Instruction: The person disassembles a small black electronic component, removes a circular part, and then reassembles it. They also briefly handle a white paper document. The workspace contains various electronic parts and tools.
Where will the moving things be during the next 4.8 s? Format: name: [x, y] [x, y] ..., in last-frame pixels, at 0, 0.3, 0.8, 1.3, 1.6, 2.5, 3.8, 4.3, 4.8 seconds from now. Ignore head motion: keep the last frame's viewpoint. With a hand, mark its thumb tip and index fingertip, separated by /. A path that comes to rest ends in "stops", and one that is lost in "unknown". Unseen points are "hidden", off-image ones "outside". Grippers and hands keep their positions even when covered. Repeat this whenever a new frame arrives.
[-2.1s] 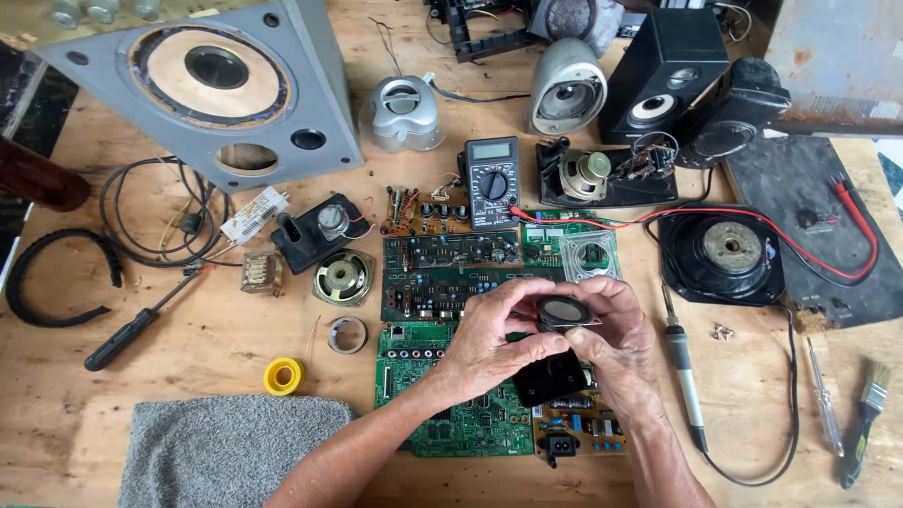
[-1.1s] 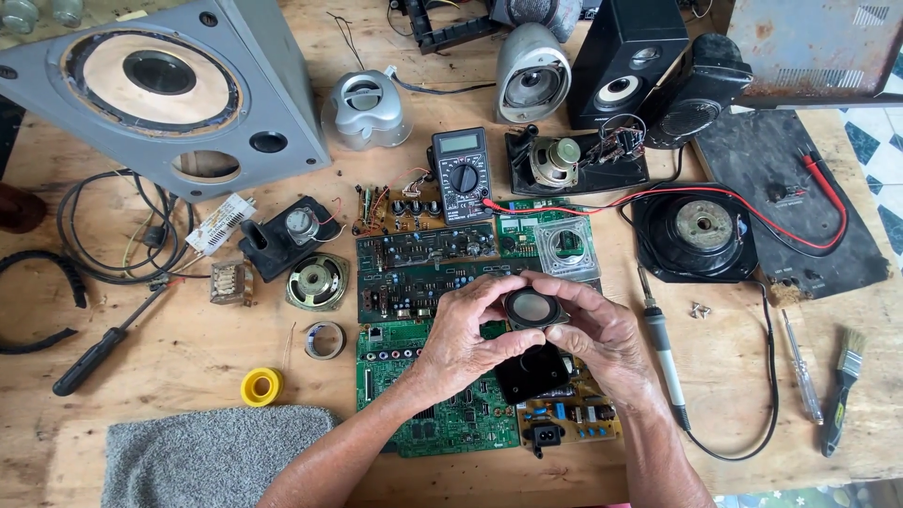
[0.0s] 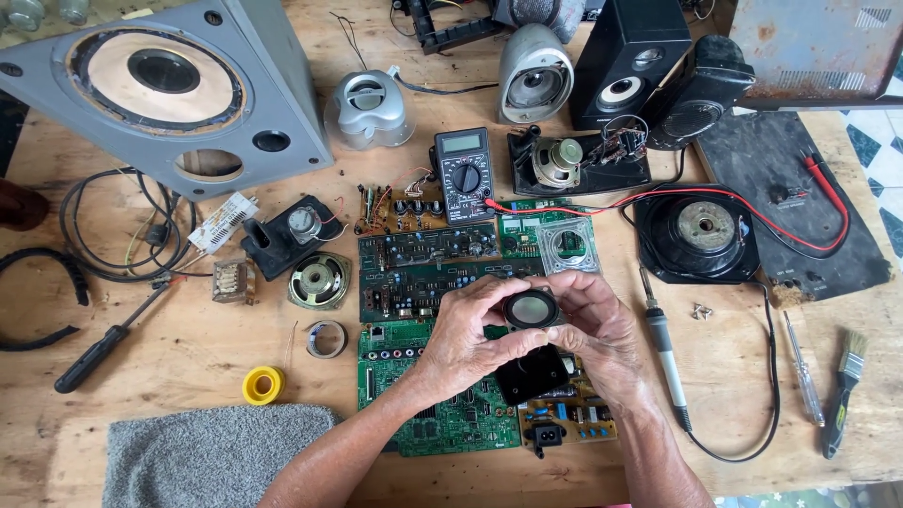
right hand: [541, 328]/[550, 275] [536, 335]/[538, 278] [544, 339]/[540, 286] [559, 331]/[552, 288] [560, 331]/[555, 285] [564, 323]/[564, 271] [538, 327]/[544, 277] [543, 332]/[552, 282] [544, 332]/[546, 283]

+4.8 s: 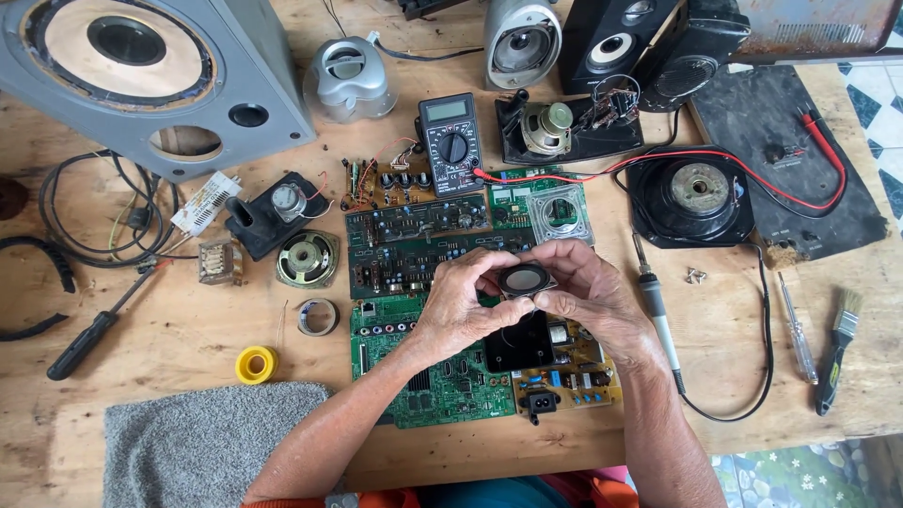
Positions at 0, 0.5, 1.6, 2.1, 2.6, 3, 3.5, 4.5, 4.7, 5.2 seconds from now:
small round speaker driver: [523, 279] [518, 279] [532, 307] [519, 287] [507, 270] [506, 274] [529, 271] [517, 271] stops
black square speaker housing: [518, 340] [518, 340] [534, 326] [535, 304] [521, 293] [521, 302] [536, 285] [526, 274] stops
left hand: [534, 305]/[520, 259] [530, 304]/[514, 260] [534, 338]/[530, 288] [527, 311]/[521, 262] [512, 292]/[508, 253] [511, 291]/[508, 254] [533, 320]/[517, 242] [529, 316]/[512, 251] [530, 315]/[514, 249] [531, 322]/[519, 259]
right hand: [532, 300]/[534, 252] [527, 321]/[535, 249] [541, 302]/[541, 277] [538, 275]/[534, 251] [540, 257]/[525, 235] [527, 270]/[520, 267] [550, 246]/[547, 245] [534, 244]/[537, 245] [538, 244]/[537, 246] [546, 248]/[535, 254]

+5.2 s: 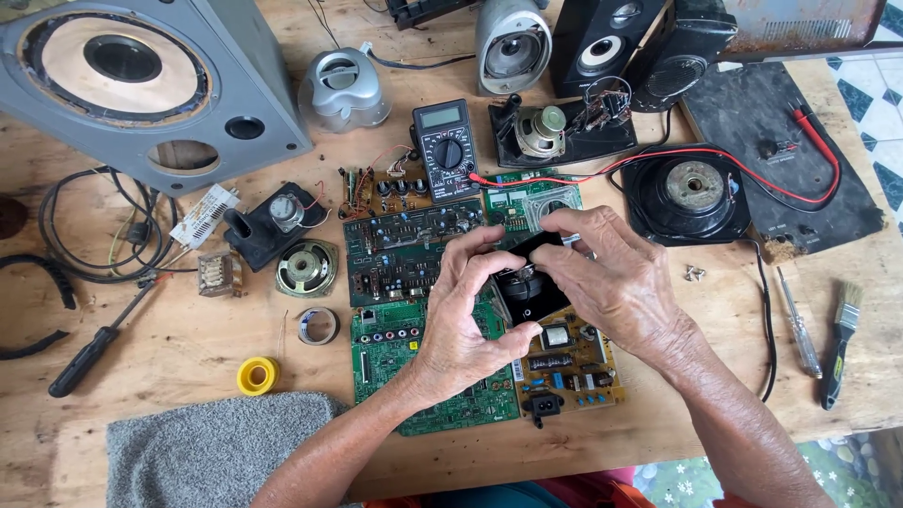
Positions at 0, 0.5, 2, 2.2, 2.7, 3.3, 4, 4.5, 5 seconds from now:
small round speaker driver: [522, 281] [518, 274] [507, 274] [497, 269] [459, 239] [457, 241] [450, 240] [464, 243] [478, 212]
black square speaker housing: [533, 281] [527, 271] [509, 272] [497, 268] [454, 236] [453, 241] [446, 241] [464, 243] [481, 206]
left hand: [533, 326]/[519, 263] [532, 319]/[510, 252] [505, 270]/[500, 231] [489, 266]/[485, 228] [444, 246]/[445, 222] [441, 236]/[433, 219] [427, 228]/[443, 221] [443, 244]/[452, 229] [442, 202]/[464, 191]
right hand: [546, 252]/[535, 258] [550, 308]/[531, 220] [525, 307]/[507, 207] [523, 305]/[513, 206] [614, 256]/[610, 218] [578, 265]/[584, 253] [556, 269]/[548, 267] [567, 262]/[561, 265] [565, 257]/[561, 259]

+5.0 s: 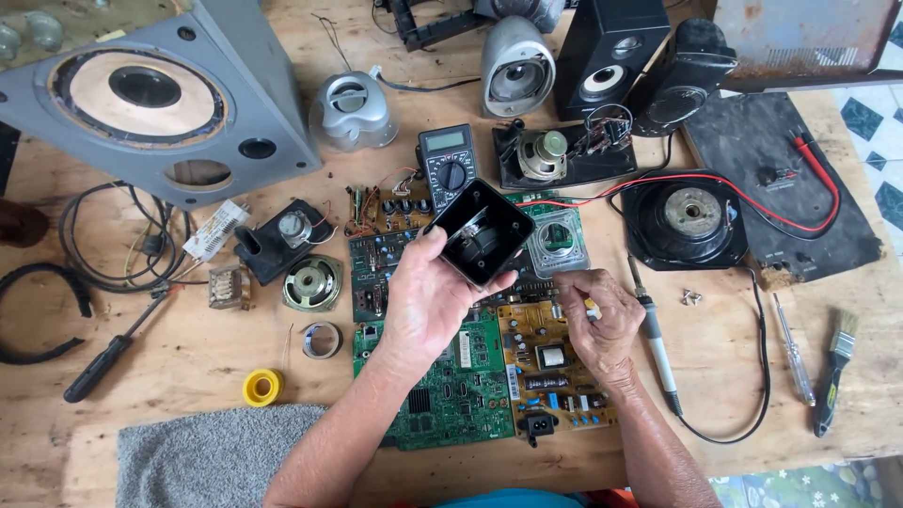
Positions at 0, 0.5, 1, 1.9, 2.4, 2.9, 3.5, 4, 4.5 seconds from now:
small round speaker driver: [477, 238] [454, 220] [438, 213] [436, 215] [438, 218] [444, 216] [446, 219] [453, 222] [474, 231]
black square speaker housing: [480, 233] [454, 215] [440, 208] [436, 209] [436, 211] [442, 209] [444, 213] [453, 215] [477, 227]
clear tester screwdriver: [793, 353] [793, 353] [793, 353] [793, 353] [793, 353] [793, 353] [793, 339] [828, 347] [767, 235]
left hand: [442, 229]/[464, 217] [413, 215]/[446, 199] [395, 223]/[437, 182] [402, 224]/[431, 185] [404, 221]/[432, 187] [410, 222]/[440, 186] [414, 225]/[442, 187] [427, 229]/[433, 196] [453, 244]/[447, 204]
right hand: [562, 281]/[558, 282] [580, 276]/[573, 278] [687, 332]/[698, 326] [655, 350]/[669, 350] [679, 344]/[685, 348] [852, 360]/[857, 360] [800, 351]/[801, 347] [826, 364]/[821, 372] [764, 267]/[752, 263]

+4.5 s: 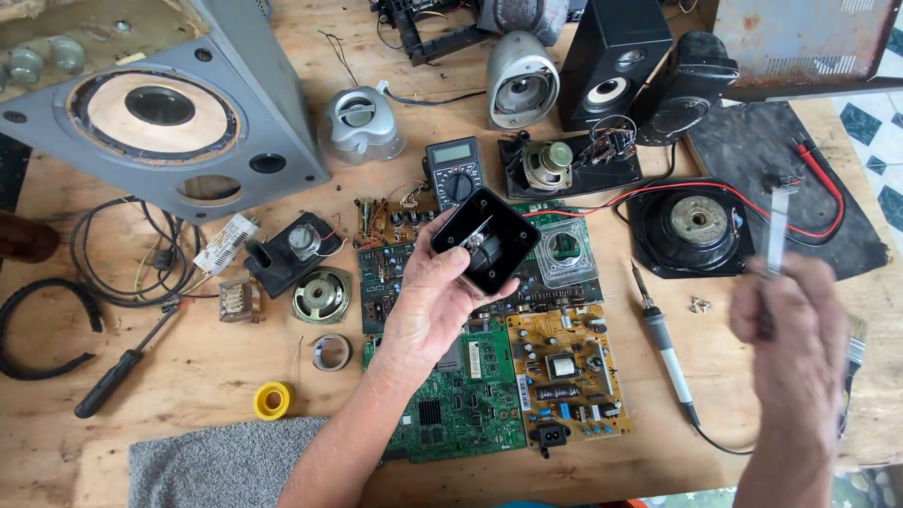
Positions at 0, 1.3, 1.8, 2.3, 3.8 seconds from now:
small round speaker driver: [483, 246] [502, 272] [498, 267] [477, 247] [460, 233]
black square speaker housing: [485, 241] [501, 271] [494, 263] [475, 244] [458, 226]
clear tester screwdriver: [775, 247] [749, 231] [706, 329] [751, 349] [736, 315]
grey and white soldering iron: [662, 340] [662, 340] [662, 340] [662, 340] [755, 348]
left hand: [463, 259]/[455, 219] [497, 267]/[489, 232] [498, 264]/[489, 221] [463, 247]/[463, 226] [434, 249]/[437, 215]
right hand: [772, 278]/[760, 274] [752, 267]/[720, 255] [704, 339]/[694, 327] [742, 356]/[763, 350] [761, 379]/[768, 361]

